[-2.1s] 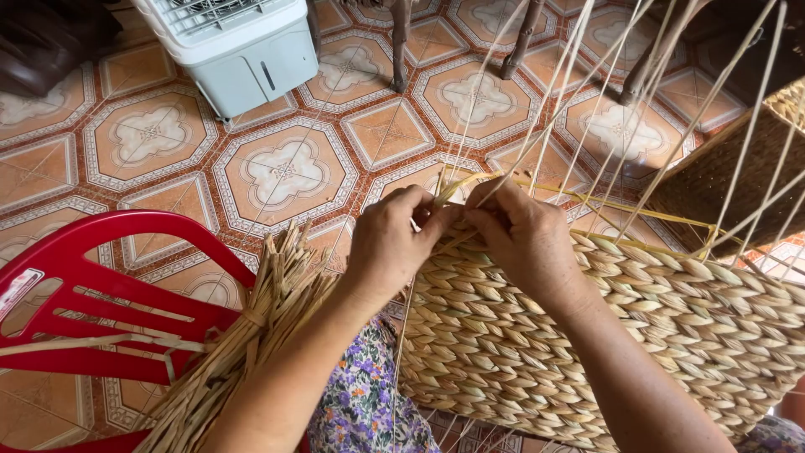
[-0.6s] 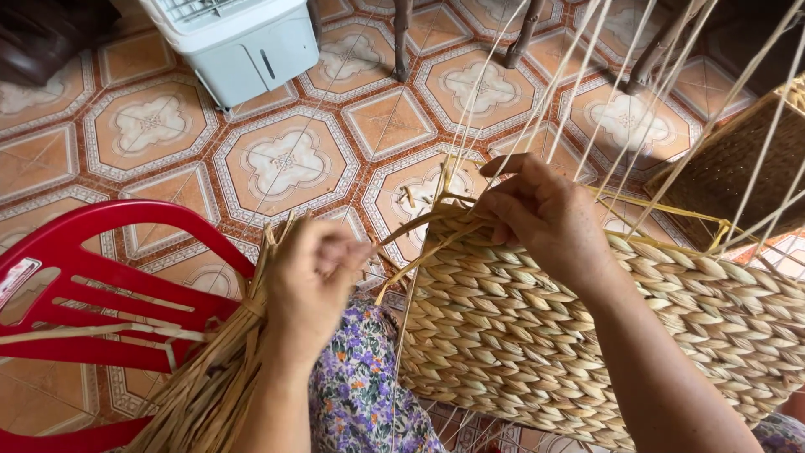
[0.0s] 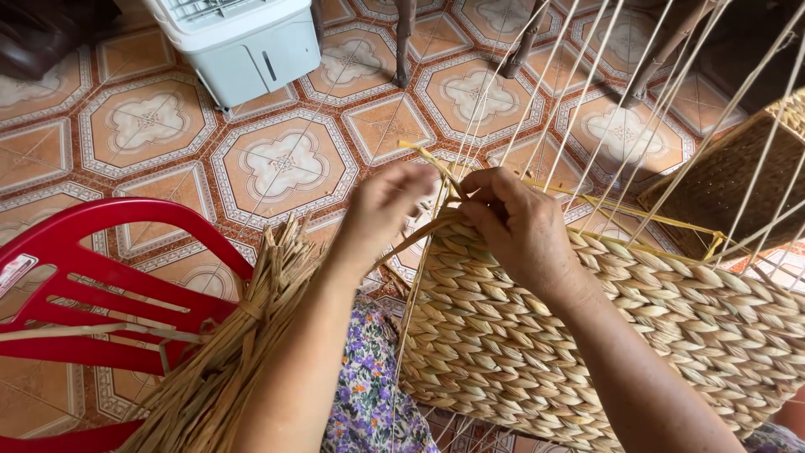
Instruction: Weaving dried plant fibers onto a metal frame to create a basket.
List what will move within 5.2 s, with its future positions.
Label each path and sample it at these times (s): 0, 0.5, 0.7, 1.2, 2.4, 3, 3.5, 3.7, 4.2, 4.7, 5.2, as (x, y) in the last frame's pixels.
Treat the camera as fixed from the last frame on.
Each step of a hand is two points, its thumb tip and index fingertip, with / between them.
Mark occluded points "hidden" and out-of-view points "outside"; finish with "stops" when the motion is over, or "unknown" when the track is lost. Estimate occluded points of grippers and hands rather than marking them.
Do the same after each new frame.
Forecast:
dried fiber strand: (438, 170) (441, 162) (438, 167) (447, 204) (491, 221) (452, 206) (454, 204) (434, 195) (486, 229) (471, 215) (454, 204)
left hand: (418, 172)/(429, 169) (444, 201)/(420, 179) (444, 198)/(447, 192) (436, 211)/(447, 208) (444, 203)/(461, 208) (434, 209)/(441, 212) (440, 209)/(447, 211) (411, 178)/(419, 182) (482, 239)/(477, 230) (460, 209)/(466, 205) (449, 188)/(464, 186)
right hand: (467, 203)/(470, 188) (465, 207)/(475, 188) (462, 212)/(473, 191) (458, 249)/(461, 206) (545, 257)/(538, 245) (530, 259)/(518, 248) (528, 260)/(517, 249) (529, 259)/(517, 249) (497, 240)/(484, 231) (488, 224)/(486, 216) (461, 207)/(477, 200)

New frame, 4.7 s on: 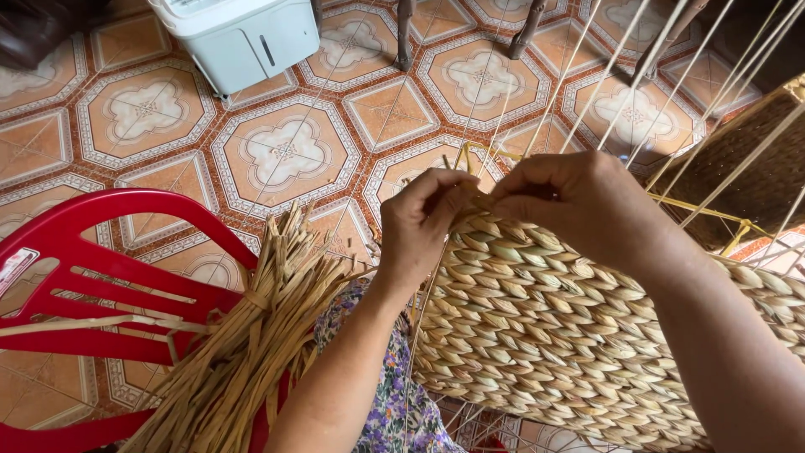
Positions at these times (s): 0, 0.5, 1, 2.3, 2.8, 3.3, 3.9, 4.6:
dried fiber strand: (482, 200) (463, 188) (458, 190) (461, 206) (448, 203) (456, 185) (493, 160) (468, 139)
left hand: (470, 193)/(477, 189) (458, 170)/(474, 168) (455, 185)/(463, 178) (467, 230)/(450, 200) (438, 202)/(445, 201) (475, 195)/(487, 193) (453, 191)/(457, 201) (476, 208)/(474, 206)
right hand: (501, 209)/(498, 201) (472, 191)/(488, 183) (471, 204)/(486, 192) (496, 205)/(505, 213) (494, 208)/(509, 218) (479, 190)/(467, 184) (526, 115)/(539, 107) (486, 166)/(471, 168)

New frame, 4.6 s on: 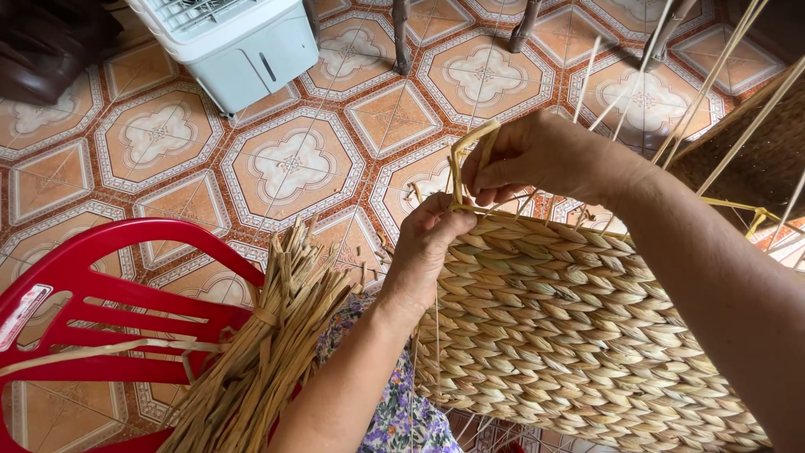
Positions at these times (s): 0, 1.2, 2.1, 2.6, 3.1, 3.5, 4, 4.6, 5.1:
woven basket on metal frame: (601, 330) (601, 334) (614, 340) (616, 337) (612, 339) (607, 340) (610, 344) stops
dried fiber strand: (460, 151) (460, 212) (595, 241) (527, 322) (453, 224) (418, 218) (430, 257) (439, 257) (447, 180)
left hand: (472, 220)/(471, 217) (443, 213)/(436, 217) (460, 212)/(488, 206) (494, 239)/(486, 219) (497, 219)/(474, 216) (486, 223)/(478, 214) (455, 207)/(474, 220) (487, 226)/(499, 228) (432, 138)/(444, 117)
right hand: (478, 177)/(465, 179) (539, 112)/(533, 93) (674, 282)/(665, 280) outside/(585, 447) (515, 263)/(524, 247) (499, 231)/(508, 217) (509, 276)/(491, 234) (504, 290)/(507, 236) (673, 343)/(670, 333)

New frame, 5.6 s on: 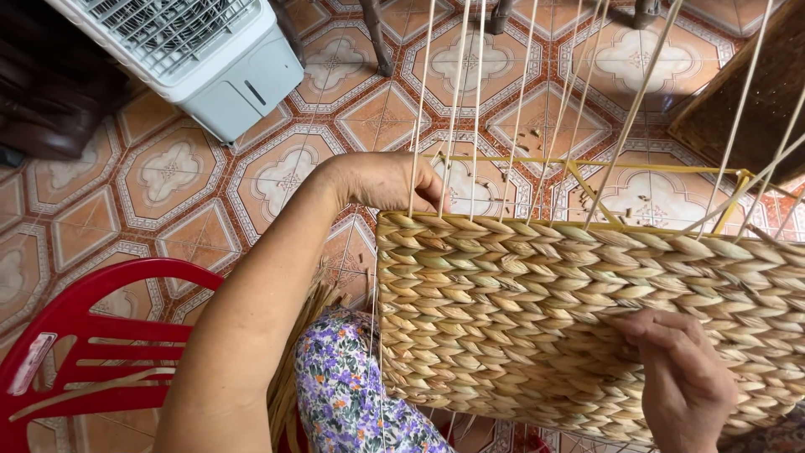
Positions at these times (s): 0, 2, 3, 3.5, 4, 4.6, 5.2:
woven basket on metal frame: (579, 327) (562, 315) stops
large metal scissors: hidden outside (517, 278) (744, 309) (714, 314) (670, 289) (739, 298)
left hand: (435, 219)/(444, 221) (424, 265)/(414, 255) (434, 218)/(428, 220) (630, 283)/(656, 269) (640, 267)/(656, 256) (644, 254)/(645, 247) (684, 231)/(668, 227)
right hand: (644, 328)/(631, 328) outside (536, 328)/(525, 269) (734, 353)/(780, 303) (712, 350)/(746, 303) (676, 335)/(703, 279) (725, 345)/(773, 292)

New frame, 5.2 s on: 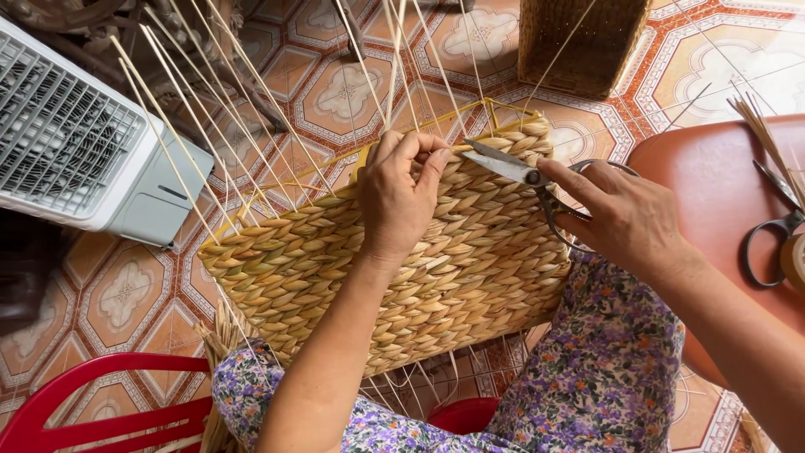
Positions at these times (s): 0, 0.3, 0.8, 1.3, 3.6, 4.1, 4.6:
woven basket on metal frame: (392, 249) (392, 249) (392, 249) (392, 249) (392, 249) (365, 250) (330, 275)
large metal scissors: (536, 179) (536, 185) (527, 279) (520, 284) hidden hidden hidden
left hand: (446, 150)/(436, 153) (411, 152)/(411, 150) (432, 274)/(426, 261) (414, 252)/(412, 253) (183, 317)/(183, 311) (269, 327)/(255, 310) (253, 352)/(228, 360)
right hand: (554, 218)/(544, 163) (555, 223)/(545, 171) (570, 310)/(536, 258) (553, 320)/(528, 266) unknown

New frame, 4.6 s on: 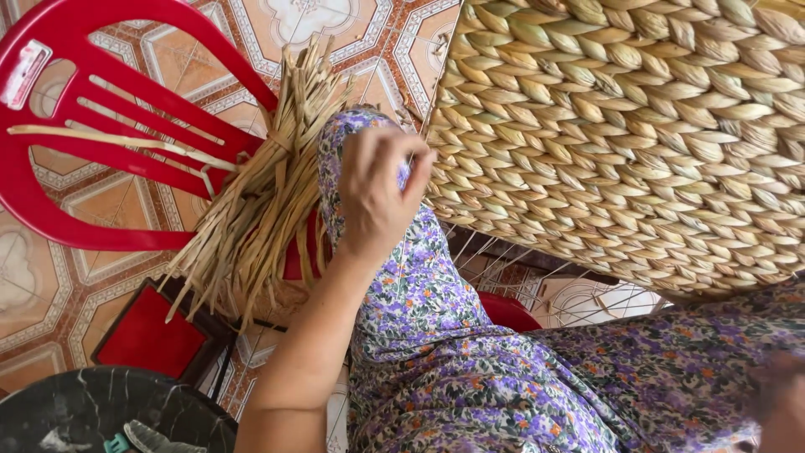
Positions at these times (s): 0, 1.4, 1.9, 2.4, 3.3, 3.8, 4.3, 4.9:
woven basket on metal frame: (623, 132) (623, 132) (693, 185) (660, 177) (652, 165) (664, 146) (663, 150) (689, 132)
left hand: (441, 150)/(419, 138) (408, 136)/(405, 118) (454, 116)/(457, 116) (444, 116)/(448, 107) (444, 115)/(446, 101) (439, 116)/(443, 108) (426, 130)/(430, 127) (429, 125)/(437, 133)
right hand: (721, 347)/(756, 319) (744, 308)/(780, 281) unknown

